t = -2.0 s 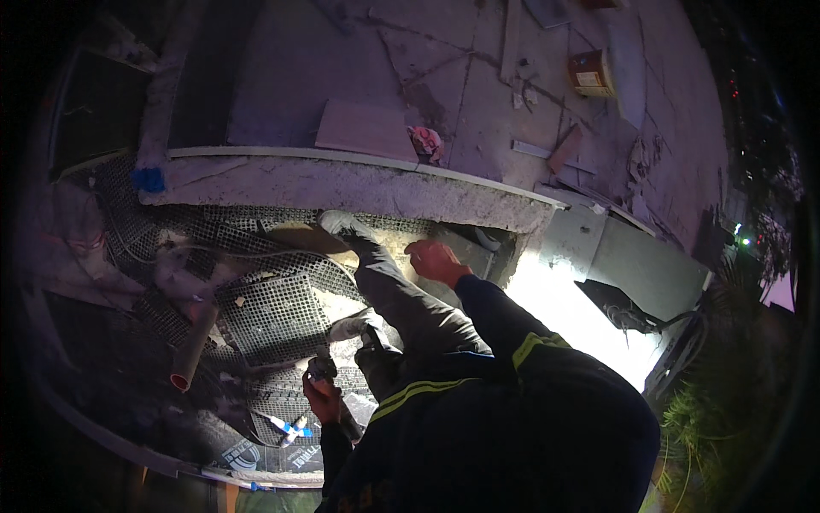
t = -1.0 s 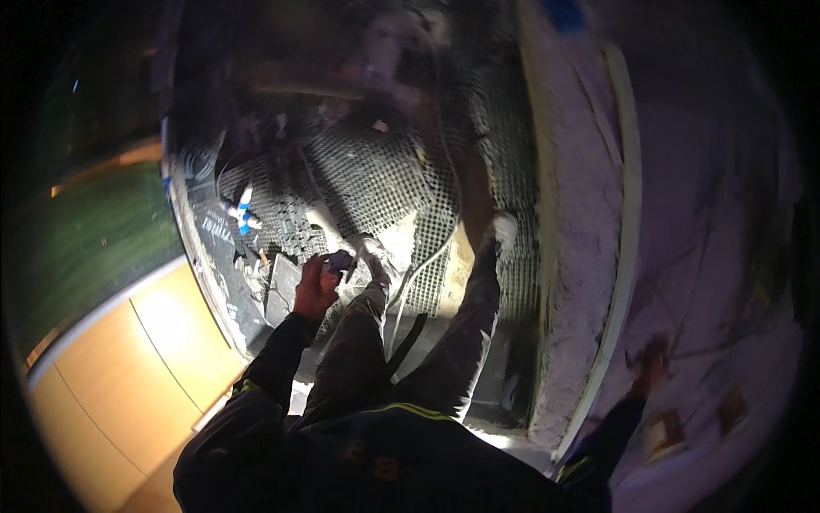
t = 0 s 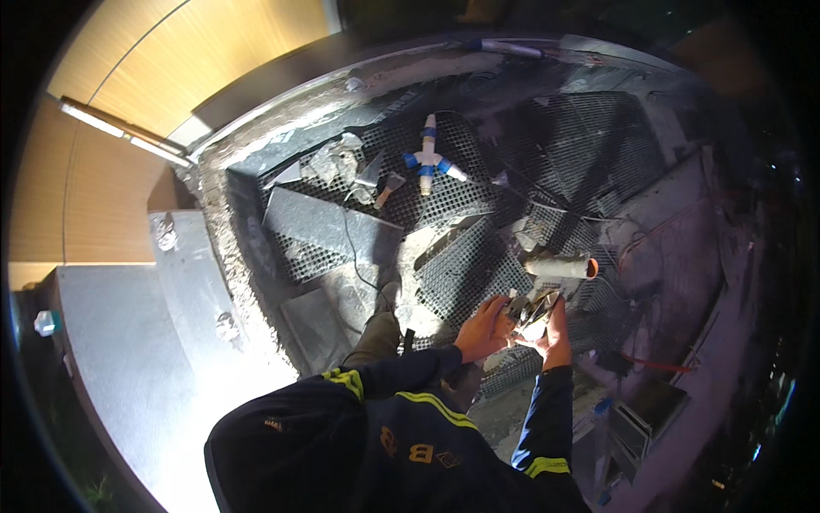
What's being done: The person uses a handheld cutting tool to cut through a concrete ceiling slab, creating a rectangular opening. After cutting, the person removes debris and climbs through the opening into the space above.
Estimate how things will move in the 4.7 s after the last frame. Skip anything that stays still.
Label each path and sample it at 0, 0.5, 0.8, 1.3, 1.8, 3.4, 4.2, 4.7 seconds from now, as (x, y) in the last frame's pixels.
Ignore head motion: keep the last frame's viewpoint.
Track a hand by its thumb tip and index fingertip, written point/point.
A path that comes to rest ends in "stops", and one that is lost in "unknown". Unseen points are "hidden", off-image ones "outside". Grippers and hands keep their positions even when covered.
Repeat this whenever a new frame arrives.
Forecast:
orange angle grinder: (497, 323) (476, 329) (472, 321) (486, 316) (484, 318) (394, 231) (404, 284) (323, 297)
crumpled pinkish rag: (536, 313) (485, 311) (485, 301) (516, 312) hidden hidden hidden hidden
segmented cutting disc: (516, 308) hidden hidden hidden hidden (395, 182) (389, 239) (286, 265)
small grinder lock nut: hidden hidden hidden hidden hidden (395, 181) (388, 230) (275, 275)
left hand: (504, 341)/(505, 295) (493, 333)/(479, 295) (482, 327)/(474, 289) (496, 330)/(492, 289) (496, 330)/(483, 293) (398, 223)/(388, 200) (413, 295)/(360, 242) (330, 304)/(290, 267)
right hand: (562, 293)/(534, 297) (497, 284)/(493, 281) (499, 279)/(498, 277) (538, 290)/(520, 292) (500, 291)/(503, 295) (459, 158)/(454, 153) (387, 241)/(383, 219) (275, 281)/(267, 266)

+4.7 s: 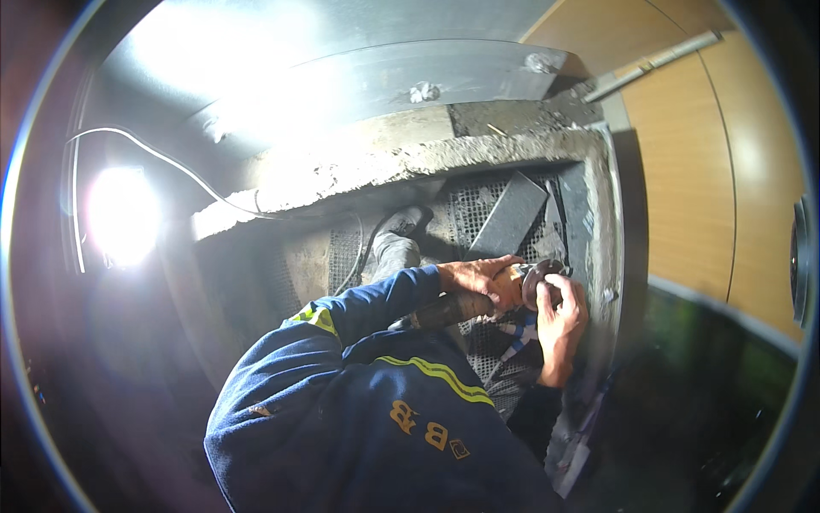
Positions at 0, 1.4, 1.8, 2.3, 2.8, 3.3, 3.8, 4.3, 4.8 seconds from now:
orange angle grinder: (497, 292) (466, 194) (476, 185) (468, 179) (450, 180) (451, 173) (444, 173) (431, 179) (442, 155)
segmented cutting disc: (545, 285) (498, 164) (504, 155) (493, 155) (464, 147) (471, 117) outside hidden hidden
small grinder lock nut: (548, 283) (501, 153) (508, 147) (503, 126) outside hidden hidden hidden hidden
left hand: (499, 308)/(523, 259) (475, 198)/(478, 170) (483, 187)/(484, 162) (478, 181)/(478, 160) (459, 173)/(454, 153) (458, 164)/(452, 144) (447, 172)/(442, 148) (434, 182)/(427, 153) (441, 151)/(437, 131)
right hand: (544, 283)/(556, 278) (499, 153)/(503, 144) (506, 152)/(506, 138) (498, 123)/(503, 112) outside (481, 108)/(483, 91) outside outside outside

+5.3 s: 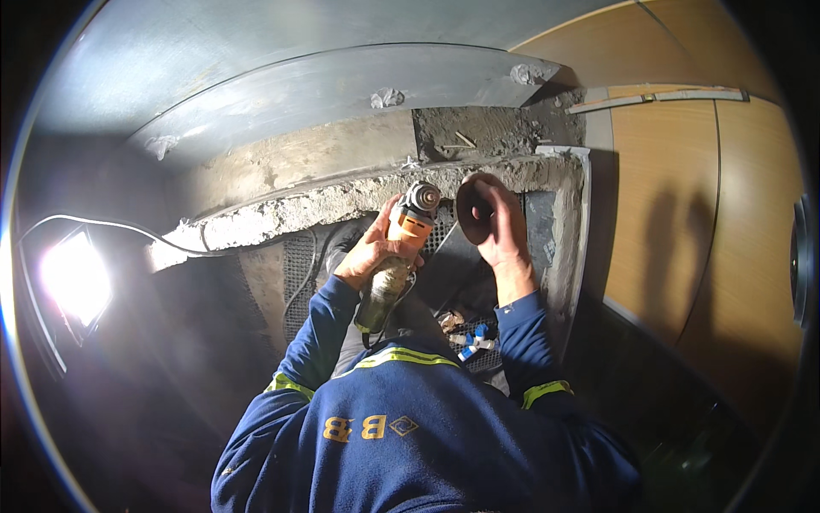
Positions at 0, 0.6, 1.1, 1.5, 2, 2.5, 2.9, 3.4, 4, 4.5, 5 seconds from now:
orange angle grinder: (405, 244) (426, 268) (424, 279) (424, 281) (434, 281) (432, 288) (429, 277) (388, 282) (385, 265) (414, 257) (419, 264)
smooth dark grinder disc: (475, 209) (483, 255) (479, 279) (473, 282) (492, 282) (471, 250) (463, 238) (411, 231) (406, 210) (448, 217) (458, 230)
small grinder lock nut: hidden hidden hidden hidden hidden hidden hidden hidden (418, 82) (452, 216) (464, 228)
left hand: (404, 251)/(403, 197) (436, 285)/(434, 225) (438, 287)/(436, 232) (436, 294)/(440, 239) (437, 295)/(442, 237) (440, 300)/(447, 240) (438, 298)/(440, 228) (396, 288)/(392, 226) (393, 267)/(387, 210) (421, 265)/(423, 213) (428, 275)/(432, 223)
right hand: (479, 180)/(470, 178) (465, 247)/(477, 237) (485, 245)/(481, 232) (474, 250)/(471, 238) (493, 259)/(501, 231) (484, 254)/(492, 229) (481, 247)/(489, 226) outside (412, 89)/(409, 70) (456, 225)/(452, 209) (460, 233)/(473, 230)

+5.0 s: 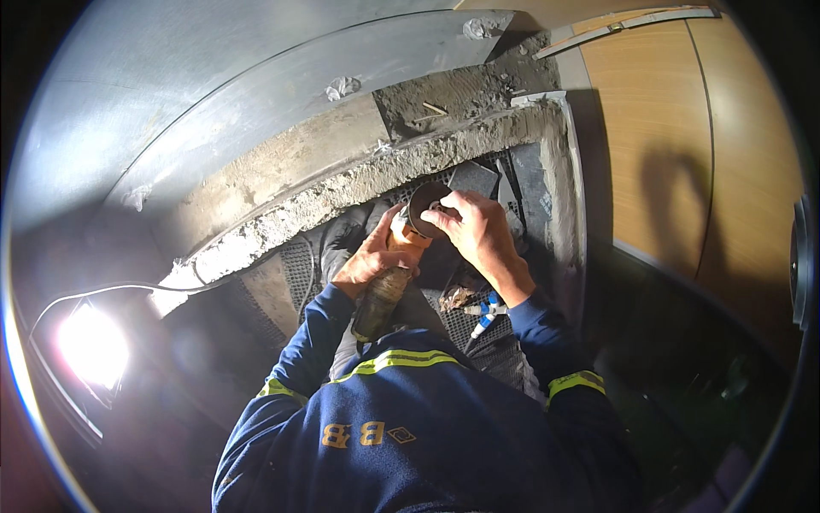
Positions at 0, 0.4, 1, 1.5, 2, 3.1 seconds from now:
orange angle grinder: (400, 254) (402, 259) (430, 279) (432, 301) (435, 303) (440, 295)
smooth dark grinder disc: (433, 209) (440, 215) (465, 248) (475, 283) (477, 287) (483, 279)
small grinder lock nut: (436, 208) (445, 216) (485, 257) (492, 295) (478, 288) hidden
left hand: (409, 264)/(406, 207) (413, 267)/(412, 210) (439, 289)/(451, 241) (442, 309)/(457, 265) (447, 311)/(460, 266) (451, 309)/(460, 263)
right hand: (432, 215)/(446, 207) (449, 225)/(453, 209) (475, 268)/(487, 259) (489, 301)/(492, 305) (482, 322)/(492, 311) (480, 271)/(495, 259)

